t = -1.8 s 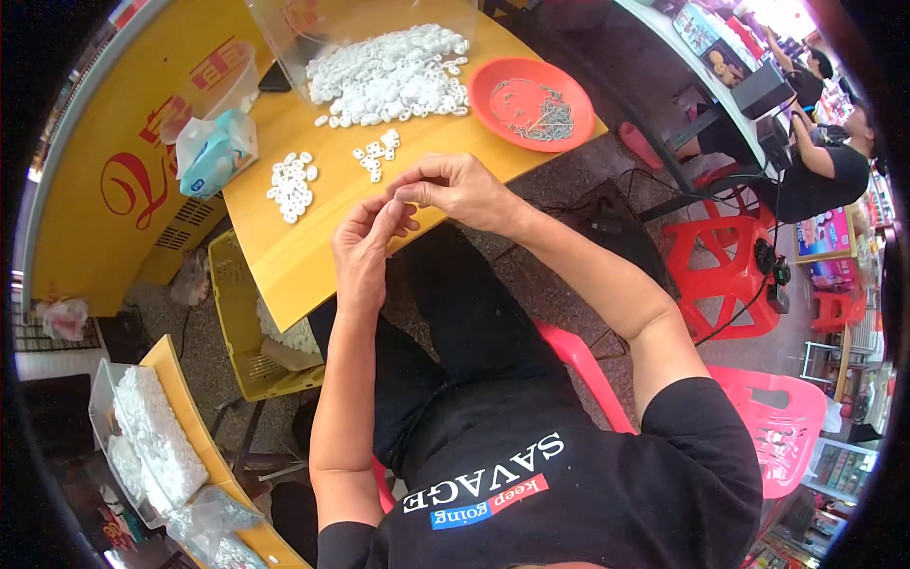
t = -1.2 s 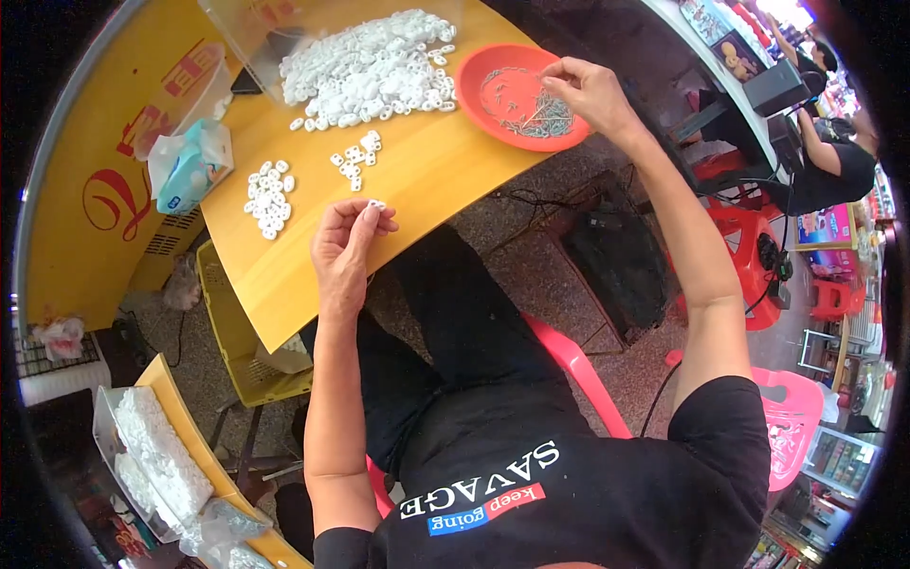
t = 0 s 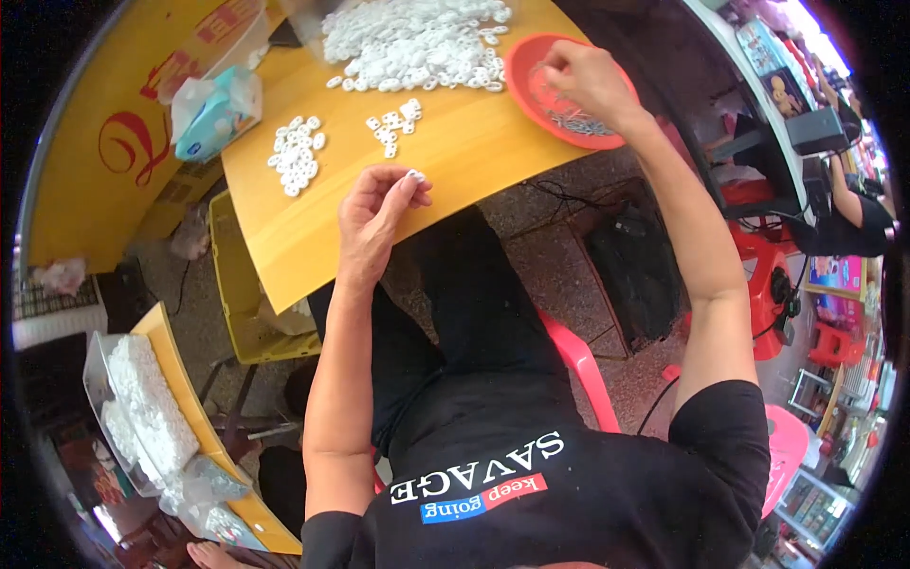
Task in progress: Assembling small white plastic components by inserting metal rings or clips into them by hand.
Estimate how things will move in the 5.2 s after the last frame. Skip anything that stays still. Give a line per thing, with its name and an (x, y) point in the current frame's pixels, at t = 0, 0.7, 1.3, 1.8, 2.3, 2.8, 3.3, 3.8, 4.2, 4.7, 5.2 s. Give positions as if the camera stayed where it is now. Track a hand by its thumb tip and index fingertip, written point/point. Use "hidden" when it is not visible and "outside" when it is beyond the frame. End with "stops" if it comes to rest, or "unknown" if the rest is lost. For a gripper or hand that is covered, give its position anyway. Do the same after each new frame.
white plastic two-hole insert: (417, 175) (394, 191) (390, 214) (393, 218) (389, 216) (381, 210) (321, 220) (314, 227) (339, 239) (349, 240) (360, 237)
white oval plastic shell: (318, 141) (318, 141) (318, 141) (318, 141) (318, 141) (318, 141) (318, 141) (334, 148) (364, 199) (382, 211) (378, 211)
small metal spring: (542, 64) (407, 180) (401, 202) (402, 209) hidden hidden hidden hidden hidden hidden hidden
left hand: (409, 178)/(412, 172) (391, 201)/(399, 193) (388, 221)/(394, 214) (393, 224)/(397, 219) (389, 219)/(394, 218) (381, 213)/(385, 218) (320, 225)/(325, 224) (314, 232)/(320, 229) (338, 249)/(340, 238) (343, 248)/(350, 236) (355, 243)/(362, 238)
right hand: (549, 69)/(553, 63) (415, 169)/(409, 171) (408, 192)/(403, 197) (400, 205)/(407, 204) (399, 205)/(404, 203) (385, 204)/(398, 208) (327, 121)/(339, 113) (335, 149)/(338, 138) (380, 200)/(359, 182) (391, 207)/(381, 189) (387, 205)/(372, 193)

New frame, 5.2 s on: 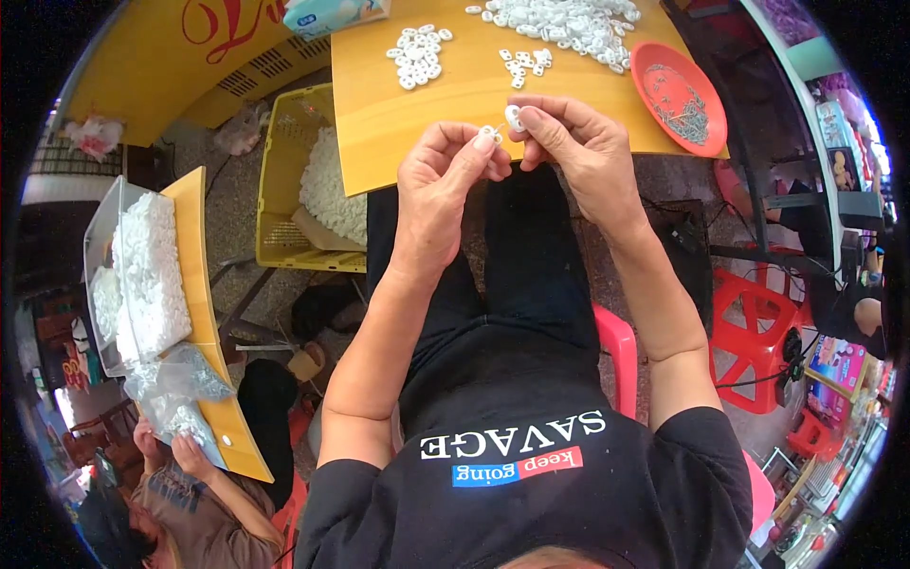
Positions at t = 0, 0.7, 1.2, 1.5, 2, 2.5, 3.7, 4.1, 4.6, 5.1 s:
white plastic two-hole insert: (491, 134) (489, 135) (489, 128) (489, 136) (415, 170) hidden hidden hidden hidden hidden
white oval plastic shell: (515, 118) (505, 123) (492, 120) (492, 127) (415, 166) hidden hidden hidden hidden hidden
white plastic two-hole insert: hidden hidden (515, 81) (515, 81) (515, 81) (515, 81) (519, 139) (516, 141) (495, 103) (496, 114)
left hand: (486, 136)/(488, 138) (491, 136)/(489, 142) (493, 132)/(491, 137) (482, 140)/(483, 129) (416, 174)/(445, 153) (301, 150)/(277, 136) (508, 148)/(509, 129) (508, 146)/(510, 142) (493, 107)/(495, 110) (487, 121)/(486, 116)
right hand: (529, 114)/(511, 102) (519, 124)/(505, 108) (507, 126)/(497, 115) (508, 126)/(492, 99) (438, 167)/(442, 102) (530, 91)/(524, 83) (527, 131)/(513, 110) (524, 143)/(511, 104) (591, 57)/(591, 50) (704, 65)/(704, 61)

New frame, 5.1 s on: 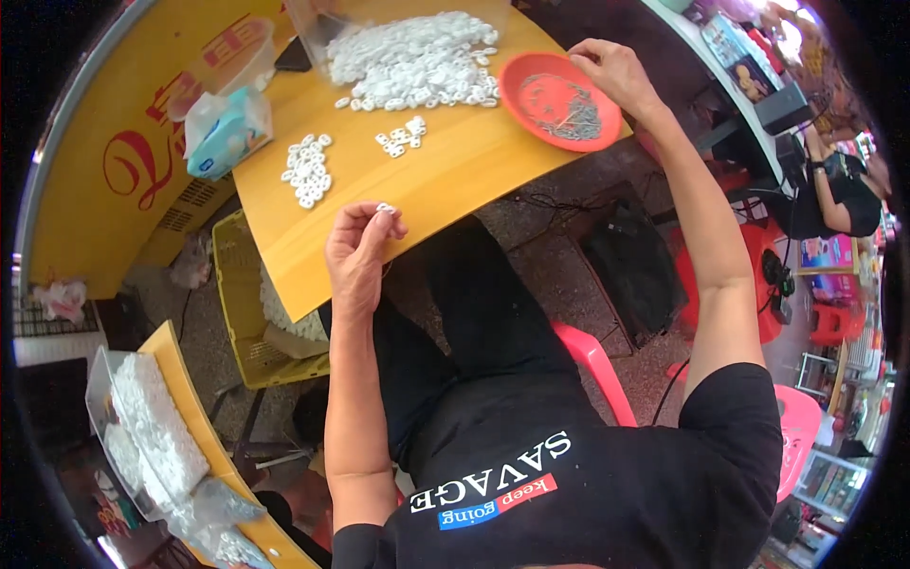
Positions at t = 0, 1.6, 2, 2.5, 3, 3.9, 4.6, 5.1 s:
white plastic two-hole insert: (385, 208) hidden (385, 212) (389, 218) (381, 240) (375, 238) (374, 234) (382, 227)
small metal spring: hidden hidden (545, 77) (424, 175) (391, 224) (385, 226) hidden hidden
right hand: (572, 55)/(572, 50) (536, 98)/(539, 91) (551, 82)/(549, 74) (432, 170)/(428, 174) (395, 210)/(395, 223) (386, 216)/(393, 226) (395, 217)/(398, 214) (400, 214)/(402, 211)

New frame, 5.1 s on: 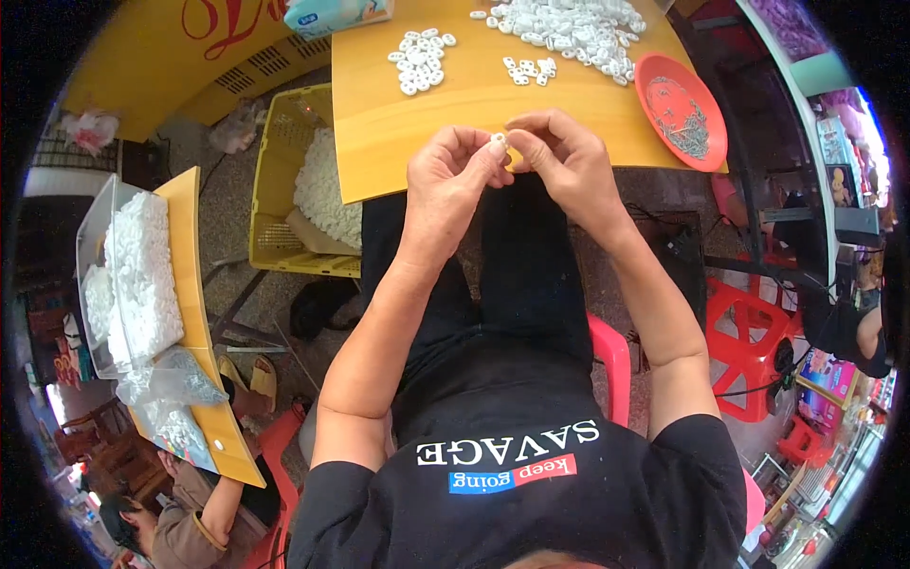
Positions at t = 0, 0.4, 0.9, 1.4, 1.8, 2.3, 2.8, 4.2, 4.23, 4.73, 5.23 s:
white plastic two-hole insert: (498, 138) (504, 148) (464, 111) (464, 111) (458, 104) (453, 103) (474, 128) (471, 122) (471, 122) (466, 120) (447, 146)
white oval plastic shell: (448, 38) (448, 38) (448, 38) (456, 39) (459, 51) (463, 73) (474, 91) (489, 109) (489, 109) (470, 113) (447, 139)
left hand: (500, 143)/(498, 144) (506, 152)/(503, 154) (465, 119)/(464, 121) (463, 115)/(460, 116) (461, 108)/(458, 107) (453, 109)/(450, 101) (472, 140)/(466, 127) (474, 127)/(474, 130) unknown
right hand: (515, 136)/(515, 135) (516, 149)/(527, 153) (485, 68)/(485, 62) (461, 40)/(458, 32) (456, 43)/(459, 38) (471, 66)/(454, 67) (482, 89)/(476, 85) (506, 106)/(491, 95) (505, 107)/(491, 96) (487, 118)/(478, 108) (467, 131)/(453, 88)

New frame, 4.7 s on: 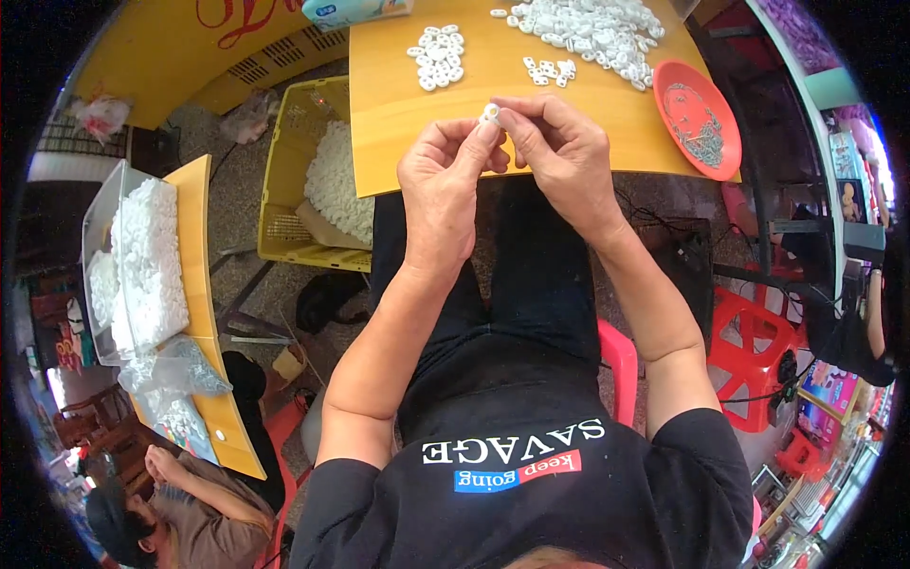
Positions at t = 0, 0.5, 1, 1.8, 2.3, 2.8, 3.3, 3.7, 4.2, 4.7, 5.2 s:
white plastic two-hole insert: (486, 118) (467, 143) (425, 148) hidden hidden hidden hidden hidden hidden hidden hidden
white oval plastic shell: (491, 111) (468, 135) (425, 141) hidden hidden hidden hidden hidden hidden hidden hidden
white plastic two-hole insert: hidden hidden hidden (521, 60) (485, 108) (552, 126) (521, 115) (518, 112) (538, 117) stops
small metal spring: hidden hidden hidden hidden hidden hidden hidden (674, 90) (577, 97) (541, 113) (545, 118)
left hand: (489, 124)/(489, 127) (462, 142)/(480, 119) (418, 148)/(437, 129) (447, 134)/(447, 114) (478, 115)/(481, 100) (540, 122)/(544, 118) (513, 115)/(515, 110) (511, 115)/(512, 111) (529, 122)/(532, 118) (531, 129)/(529, 126) (534, 131)/(529, 129)
right hand: (507, 117)/(499, 106) (488, 129)/(474, 85) (449, 140)/(438, 91) (528, 60)/(536, 54) (503, 105)/(510, 102) (579, 131)/(581, 126) (676, 102)/(675, 99) (680, 96)/(681, 93) (597, 101)/(582, 96) (557, 108)/(542, 113) (560, 110)/(544, 115)

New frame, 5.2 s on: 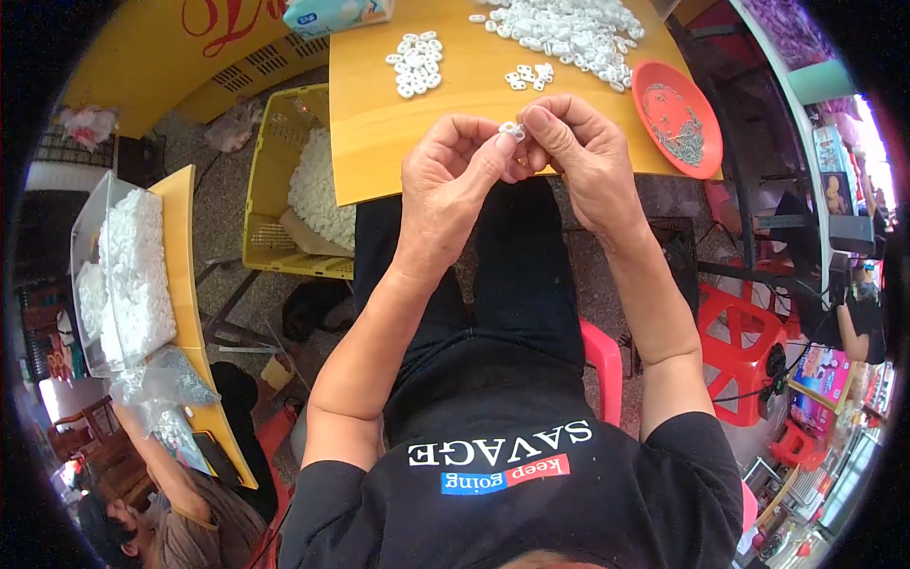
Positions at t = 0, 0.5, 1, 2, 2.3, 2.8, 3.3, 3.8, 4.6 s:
white plastic two-hole insert: (510, 129) (506, 135) (497, 146) (479, 134) (465, 126) (451, 123) (451, 118) (450, 130) (453, 120)
white oval plastic shell: hidden hidden (433, 79) (433, 79) (433, 79) (433, 79) (444, 79) (456, 102) (471, 102)
left hand: (509, 137)/(505, 135) (508, 141)/(503, 139) (497, 147)/(500, 149) (481, 138)/(484, 140) (463, 130)/(465, 132) (443, 127)/(448, 123) (443, 124)/(448, 119) (447, 135)/(450, 126) (446, 125)/(451, 117)
right hand: (535, 115)/(519, 121) (524, 126)/(519, 131) (512, 137)/(520, 141) (495, 130)/(503, 136) (509, 101)/(512, 104) (447, 77)/(445, 69) (453, 85)/(455, 78) (475, 110)/(472, 100) (475, 113)/(471, 96)

